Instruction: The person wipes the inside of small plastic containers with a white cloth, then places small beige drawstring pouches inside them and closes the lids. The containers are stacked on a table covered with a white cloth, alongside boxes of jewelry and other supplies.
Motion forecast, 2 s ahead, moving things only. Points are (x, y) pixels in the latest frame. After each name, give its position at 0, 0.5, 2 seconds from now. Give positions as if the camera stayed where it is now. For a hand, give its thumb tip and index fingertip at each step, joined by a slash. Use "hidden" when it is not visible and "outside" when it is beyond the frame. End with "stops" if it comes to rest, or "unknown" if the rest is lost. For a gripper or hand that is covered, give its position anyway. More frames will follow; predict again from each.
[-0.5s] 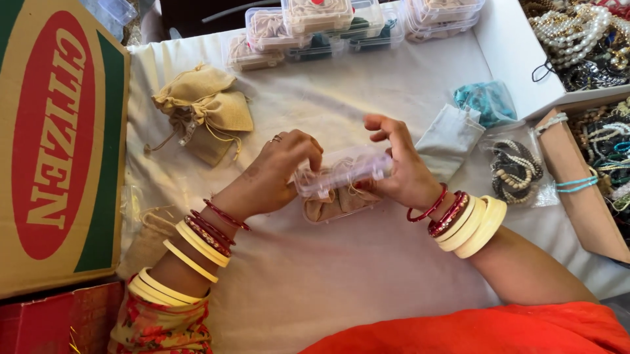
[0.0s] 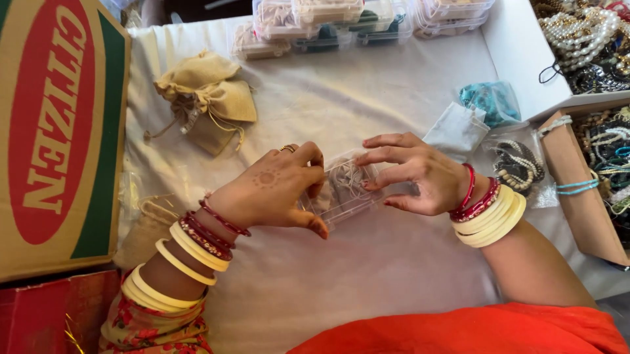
clear plastic container with beige pouches: (345, 191) (349, 185) (362, 138)
left hand: (326, 237)/(314, 196) (336, 232)/(315, 198) (339, 172)/(328, 107)
right hand: (389, 205)/(373, 191) (377, 210)/(373, 186) (377, 174)/(389, 100)

